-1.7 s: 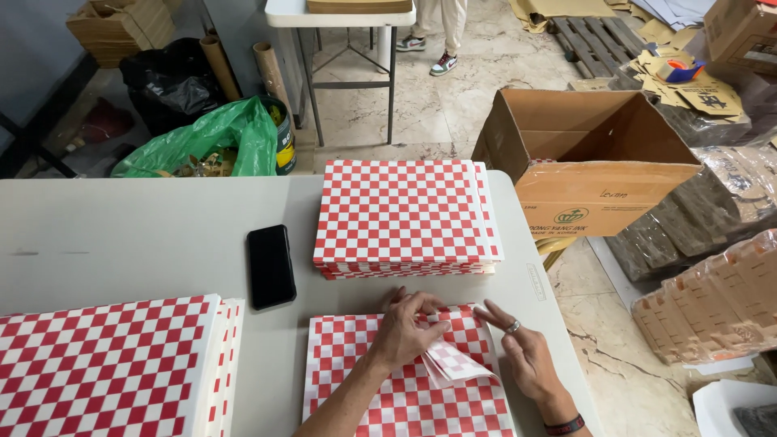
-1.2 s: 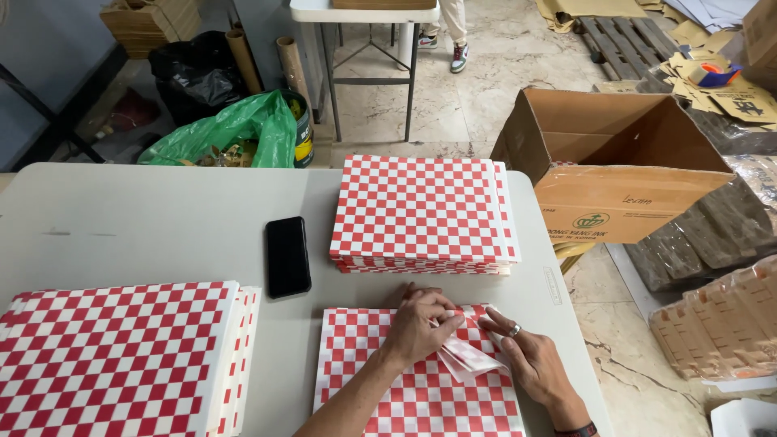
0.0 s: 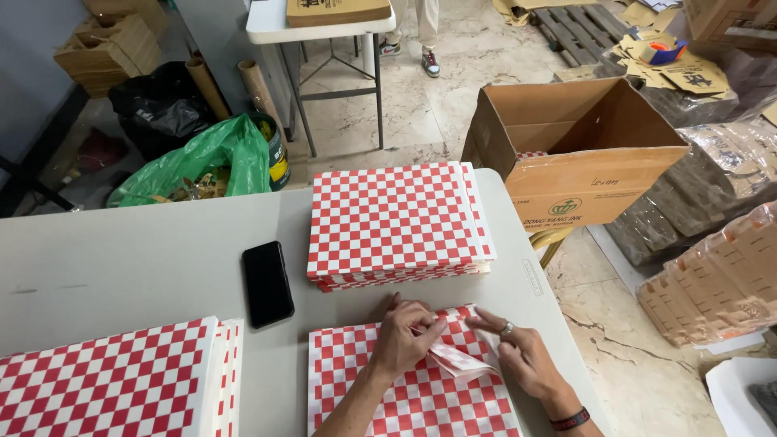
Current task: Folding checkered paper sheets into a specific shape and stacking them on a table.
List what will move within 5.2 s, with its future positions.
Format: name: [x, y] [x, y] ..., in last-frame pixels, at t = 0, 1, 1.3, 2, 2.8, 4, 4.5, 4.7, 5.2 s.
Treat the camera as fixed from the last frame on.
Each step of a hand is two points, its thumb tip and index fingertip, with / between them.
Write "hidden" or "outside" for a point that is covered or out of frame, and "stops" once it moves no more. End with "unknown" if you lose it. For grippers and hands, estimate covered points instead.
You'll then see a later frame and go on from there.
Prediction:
left hand: [445, 322]/[434, 337] [443, 325]/[438, 321] [444, 324]/[441, 333] [444, 321]/[433, 341] [441, 316]/[427, 343] [441, 321]/[426, 336] [440, 317]/[427, 340] [442, 324]/[425, 337] [434, 320]/[428, 332]
right hand: [496, 342]/[472, 328] [506, 332]/[488, 299] [492, 332]/[475, 306] [495, 328]/[478, 304] [493, 332]/[474, 301] [488, 334]/[469, 305] [501, 329]/[479, 302] [491, 334]/[471, 305] [496, 326]/[474, 299]

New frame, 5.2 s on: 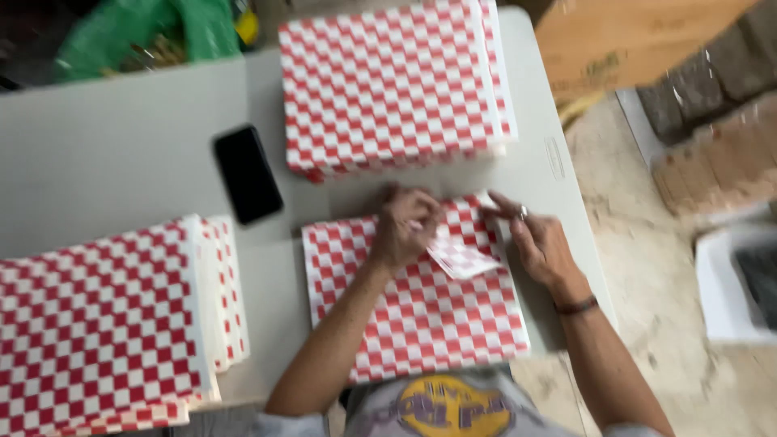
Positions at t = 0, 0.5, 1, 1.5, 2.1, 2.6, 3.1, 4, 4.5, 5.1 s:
left hand: [443, 215]/[435, 228] [452, 226]/[442, 225] [456, 234]/[445, 214] [444, 224]/[446, 219] [440, 238]/[447, 237] [449, 236]/[454, 232] [448, 239]/[453, 236] [428, 203]/[434, 234] [450, 219]/[431, 232] [449, 210]/[437, 233]
right hand: [515, 224]/[490, 191] [502, 238]/[480, 200] [524, 228]/[511, 185] [513, 221]/[489, 203] [494, 215]/[483, 209] [491, 223]/[486, 220] [491, 222]/[486, 221] [524, 224]/[491, 198] [508, 229]/[480, 200] [501, 230]/[476, 200]

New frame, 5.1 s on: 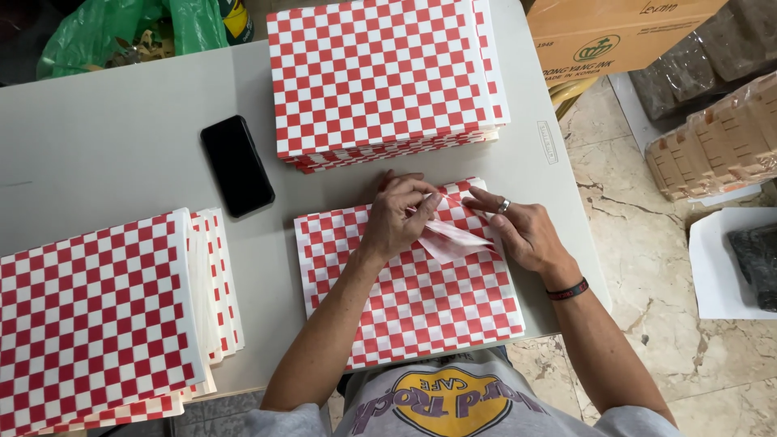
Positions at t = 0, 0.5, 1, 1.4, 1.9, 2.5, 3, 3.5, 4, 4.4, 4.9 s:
left hand: [441, 197]/[430, 220] [431, 191]/[423, 225] [442, 202]/[428, 214] [442, 198]/[425, 219] [440, 203]/[424, 199] [440, 203]/[424, 216] [440, 194]/[427, 223] [442, 202]/[427, 218] [446, 215]/[435, 208] [441, 210]/[444, 201] [437, 216]/[454, 208]
right hand: [493, 215]/[468, 185] [498, 207]/[480, 177] [508, 218]/[482, 180] [504, 205]/[484, 175] [517, 205]/[493, 172] [495, 213]/[473, 182] [509, 203]/[488, 174] [497, 217]/[476, 181] [487, 211]/[478, 194] [486, 204]/[475, 215] [498, 196]/[489, 218]

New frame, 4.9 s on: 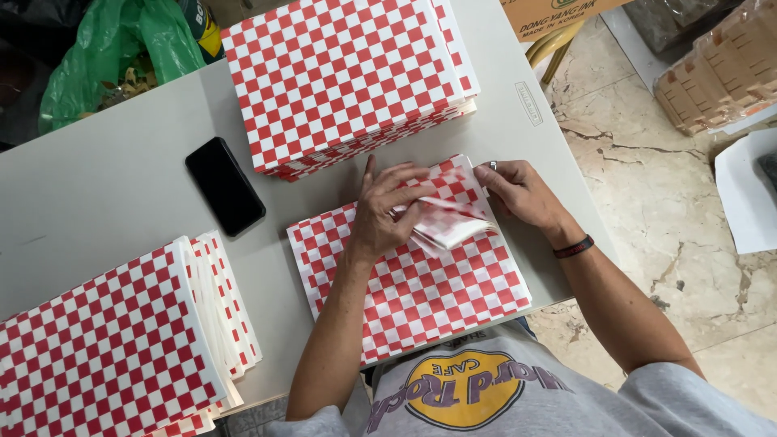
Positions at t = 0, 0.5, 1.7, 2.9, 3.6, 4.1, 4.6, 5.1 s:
left hand: [422, 202]/[436, 191] [425, 204]/[418, 220] [425, 186]/[413, 208] [427, 186]/[414, 197] [420, 182]/[409, 201] [425, 182]/[410, 205] stops
right hand: [482, 170]/[477, 194] [467, 190]/[465, 192] [474, 192]/[452, 163] [489, 183]/[462, 149] [492, 189]/[463, 152] [480, 190]/[456, 158] [485, 193]/[460, 153] [483, 186]/[460, 155]

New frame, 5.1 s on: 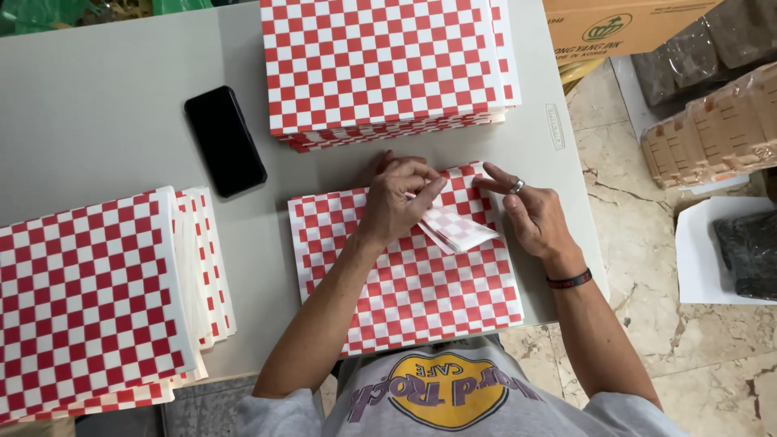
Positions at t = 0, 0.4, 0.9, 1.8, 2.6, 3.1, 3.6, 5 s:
left hand: [445, 184]/[427, 206] [444, 186]/[427, 203] [450, 187]/[425, 207] [446, 185]/[434, 182] [447, 188]/[435, 187] [444, 186]/[424, 205] [448, 185]/[426, 204] [428, 178]/[446, 168]
right hand: [507, 199]/[487, 163] [492, 211]/[474, 172] [531, 198]/[506, 158] [523, 197]/[501, 159] [523, 196]/[500, 158] [501, 203]/[476, 170] [509, 198]/[487, 165] unknown

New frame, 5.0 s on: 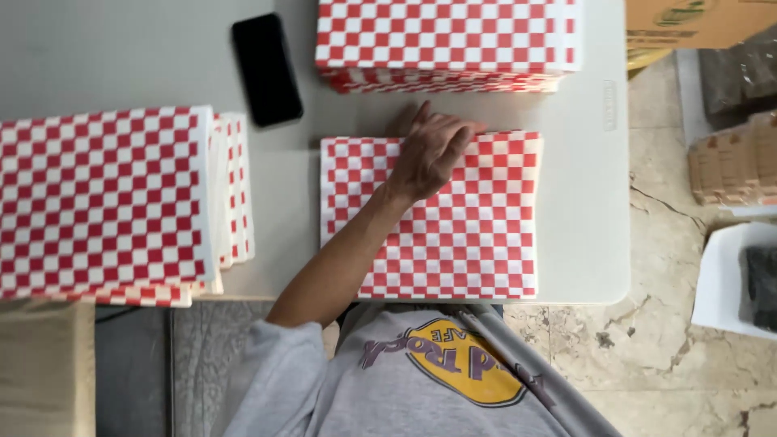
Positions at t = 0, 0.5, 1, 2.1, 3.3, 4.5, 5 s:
left hand: [469, 132]/[487, 128] [478, 133]/[491, 131] [470, 127]/[478, 145] [481, 162]/[462, 163] [494, 159]/[472, 164] [483, 155]/[460, 163] [483, 137]/[465, 162]

